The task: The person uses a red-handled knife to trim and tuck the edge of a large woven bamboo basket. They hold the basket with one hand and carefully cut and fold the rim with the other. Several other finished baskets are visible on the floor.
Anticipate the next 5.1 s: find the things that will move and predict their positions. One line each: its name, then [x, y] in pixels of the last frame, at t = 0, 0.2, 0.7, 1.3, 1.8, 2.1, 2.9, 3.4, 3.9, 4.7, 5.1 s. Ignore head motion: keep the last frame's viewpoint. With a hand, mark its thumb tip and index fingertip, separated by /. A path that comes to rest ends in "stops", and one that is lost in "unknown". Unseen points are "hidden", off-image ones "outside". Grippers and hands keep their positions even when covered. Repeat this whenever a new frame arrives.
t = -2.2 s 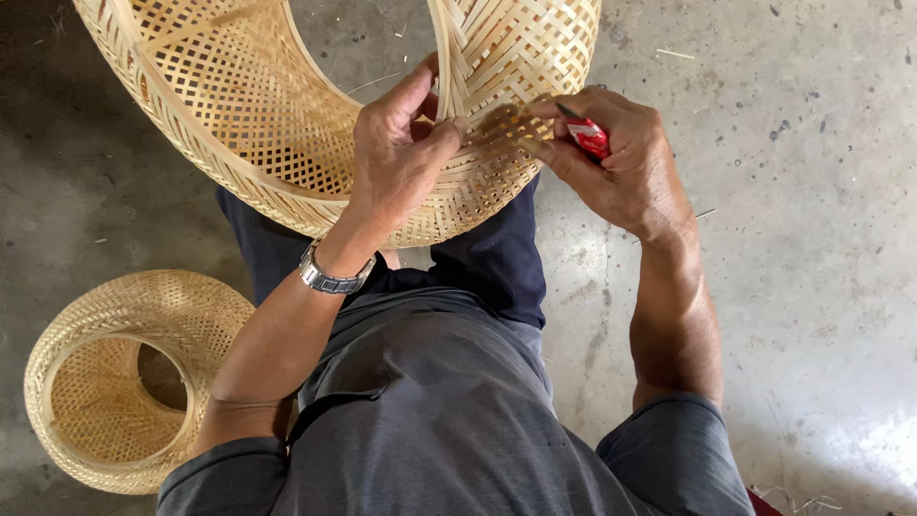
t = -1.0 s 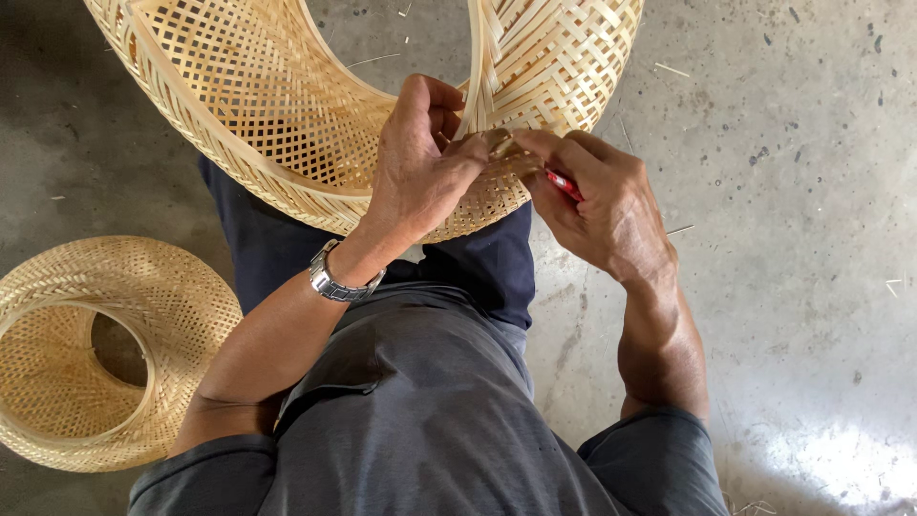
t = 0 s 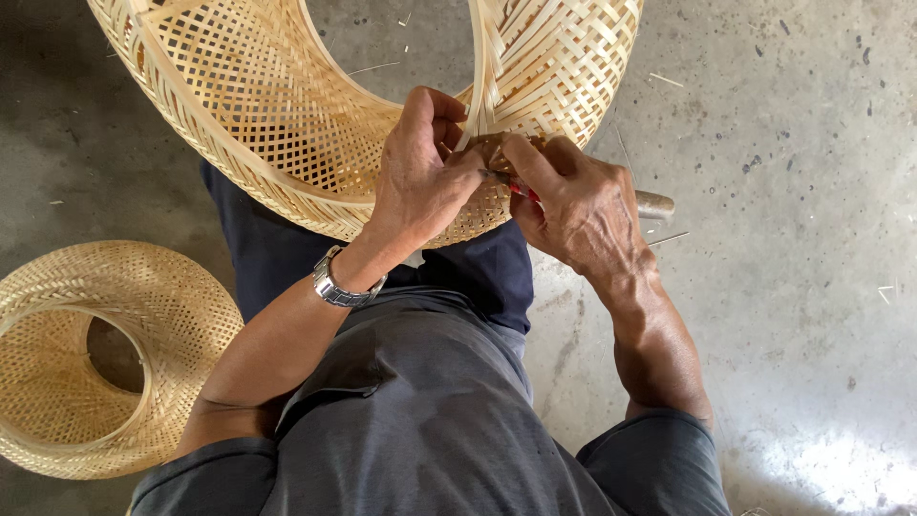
red-handled knife: [552, 192] [553, 190] [550, 184] [526, 184] [527, 185] [559, 194] [554, 206] [545, 198] [565, 224] [539, 182] [534, 181]
left hand: [490, 144]/[459, 120] [480, 156]/[457, 122] [487, 159]/[461, 122] [490, 155]/[464, 123] [490, 153]/[476, 133] [487, 146]/[477, 148] [492, 144]/[474, 153] [497, 152]/[491, 140] [497, 147]/[473, 170] [474, 162]/[483, 93] [481, 159]/[483, 89]
right hand: [533, 184]/[508, 137] [543, 184]/[527, 123] [533, 181]/[516, 138] [519, 190]/[502, 138] [513, 182]/[507, 144] [557, 199]/[575, 142] [524, 191]/[531, 150] [515, 193]/[522, 154] [534, 207]/[543, 186] [531, 179]/[533, 168] [527, 179]/[536, 167]

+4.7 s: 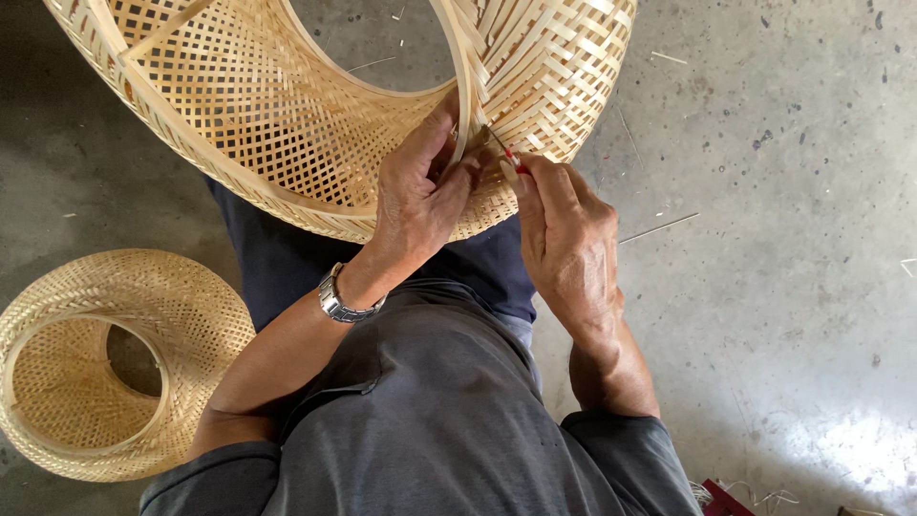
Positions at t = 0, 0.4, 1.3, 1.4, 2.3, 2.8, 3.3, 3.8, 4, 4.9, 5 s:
large woven bamboo basket: [341, 106] [339, 106] [334, 98] [337, 96] [330, 89] [326, 93] [318, 93] [327, 88] [321, 89] [301, 61] [293, 65]
red-handled knife: [527, 175] [522, 174] [591, 165] [598, 176] [532, 239] [513, 247] [541, 232] [596, 178] [598, 181] [616, 187] [593, 196]
left hand: [463, 156]/[468, 85] [471, 153]/[467, 81] [489, 150]/[478, 104] [489, 151]/[480, 107] [488, 149]/[477, 131] [487, 145]/[473, 129] [480, 140]/[471, 126] [485, 143]/[466, 155] [483, 153]/[456, 167] [436, 25]/[455, 19] [454, 53]/[469, 42]
right hand: [518, 172]/[520, 161] [515, 172]/[524, 159] [583, 161]/[581, 136] [564, 153]/[611, 115] [492, 230]/[530, 137] [473, 255]/[511, 135] [507, 224]/[507, 145] [542, 175]/[611, 82] [540, 173]/[612, 84] [624, 165]/[632, 120] [608, 158]/[612, 113]

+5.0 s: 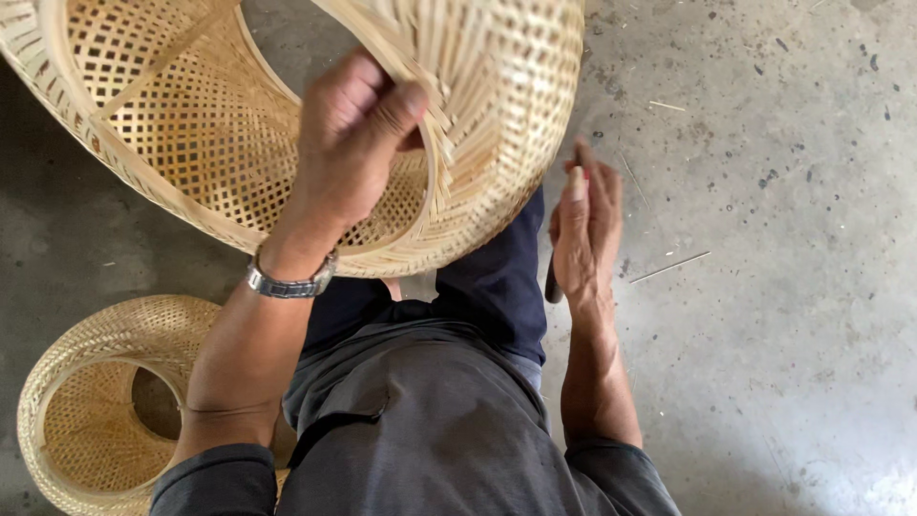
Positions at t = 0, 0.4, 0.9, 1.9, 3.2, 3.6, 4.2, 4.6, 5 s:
large woven bamboo basket: [287, 115] [292, 125] stops
red-handled knife: [570, 215] [557, 237] [554, 221] [530, 233] [525, 250] [517, 231] [512, 226] [503, 234] [507, 239]
left hand: [415, 97]/[432, 88] [456, 140]/[473, 131] [470, 168]/[461, 105] [467, 175]/[455, 120] [469, 176]/[449, 111] stops
right hand: [577, 179]/[581, 140] [582, 199]/[570, 166] [540, 219]/[567, 174] [524, 186]/[514, 183] [503, 190]/[495, 206] [507, 200]/[496, 193] [503, 195]/[499, 183] [496, 193]/[494, 189] [500, 188]/[493, 194]

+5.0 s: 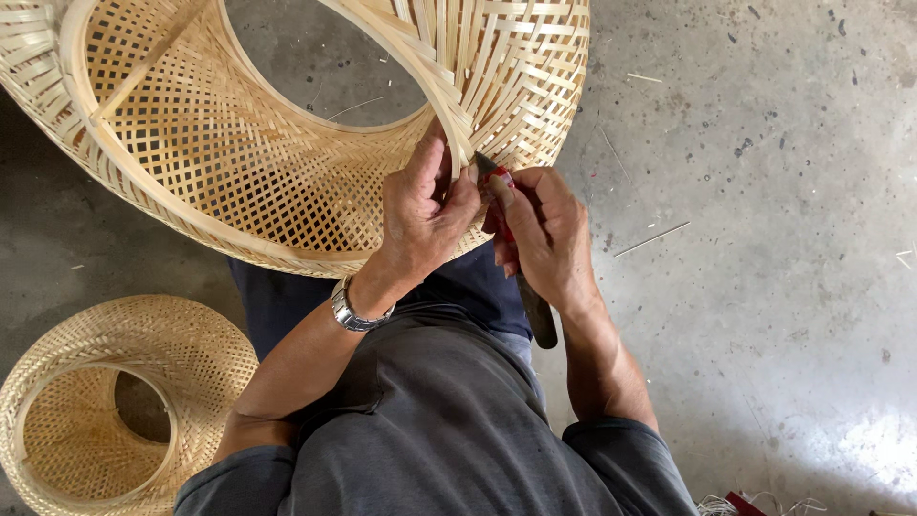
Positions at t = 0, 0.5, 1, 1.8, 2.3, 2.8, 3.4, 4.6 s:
red-handled knife: [514, 236] [514, 232] [503, 242] [505, 202] [510, 195] [525, 230] [542, 213] [544, 220]
left hand: [470, 169]/[452, 102] [468, 171]/[449, 101] [469, 168]/[451, 102] [469, 165]/[453, 102] [468, 163]/[450, 99] [469, 162]/[462, 119] [463, 170]/[460, 135] [470, 173]/[463, 132]
right hand: [507, 184]/[498, 190] [509, 187]/[503, 191] [501, 181]/[496, 193] [507, 178]/[505, 176] [510, 169]/[514, 174] [524, 184]/[525, 195] [529, 199]/[528, 178] [509, 199]/[532, 215]

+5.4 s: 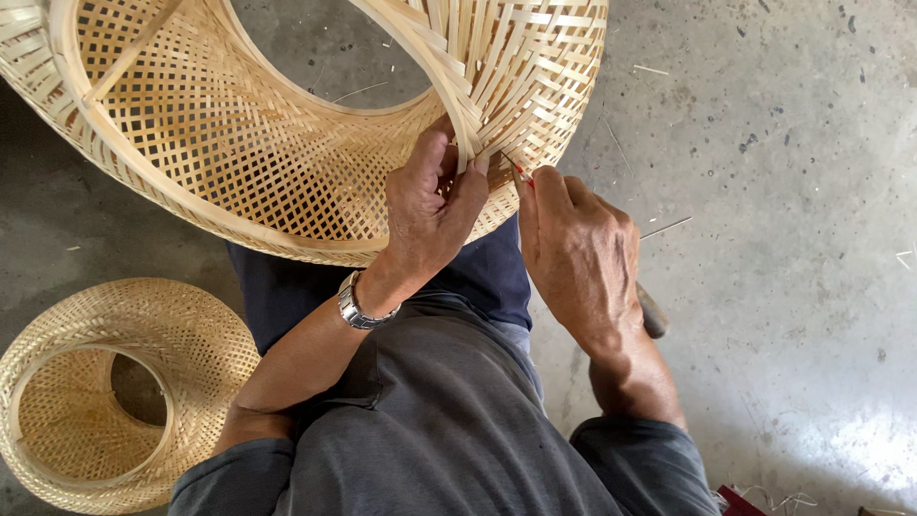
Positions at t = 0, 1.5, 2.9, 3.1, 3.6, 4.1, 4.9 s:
red-handled knife: [552, 212] [533, 170] [528, 155] [523, 159] [527, 171] [548, 216] [585, 177]
left hand: [479, 153]/[472, 115] [482, 158]/[478, 162] [477, 153]/[478, 155] [474, 153]/[479, 151] [478, 154]/[475, 151] [482, 157]/[471, 169] [483, 161]/[485, 155]
right hand: [519, 186]/[543, 204] [525, 165]/[531, 181] [523, 158]/[506, 166] [513, 153]/[510, 174] [515, 176]/[512, 184] [517, 201]/[501, 154] [516, 172]/[512, 136]

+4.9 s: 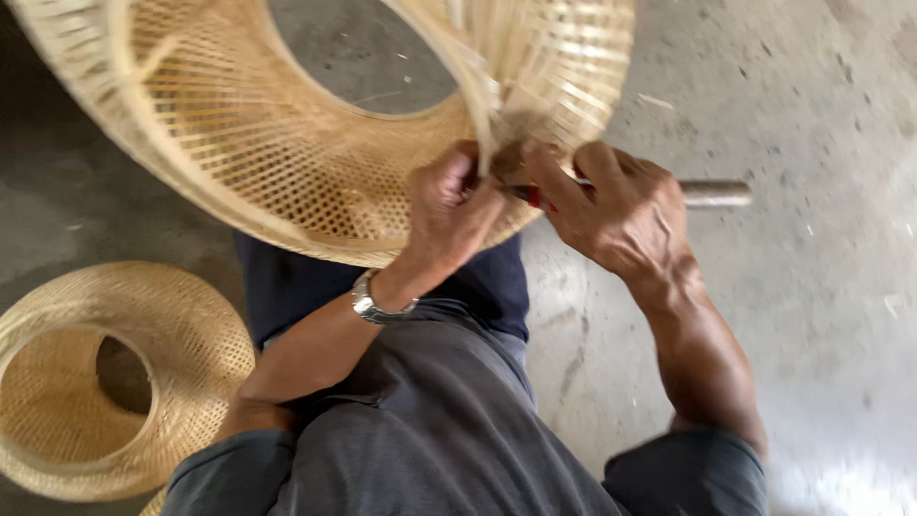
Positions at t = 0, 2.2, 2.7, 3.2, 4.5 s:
large woven bamboo basket: [327, 118] hidden hidden [421, 37] [380, 99]
red-handled knife: [602, 195] hidden hidden hidden [606, 153]

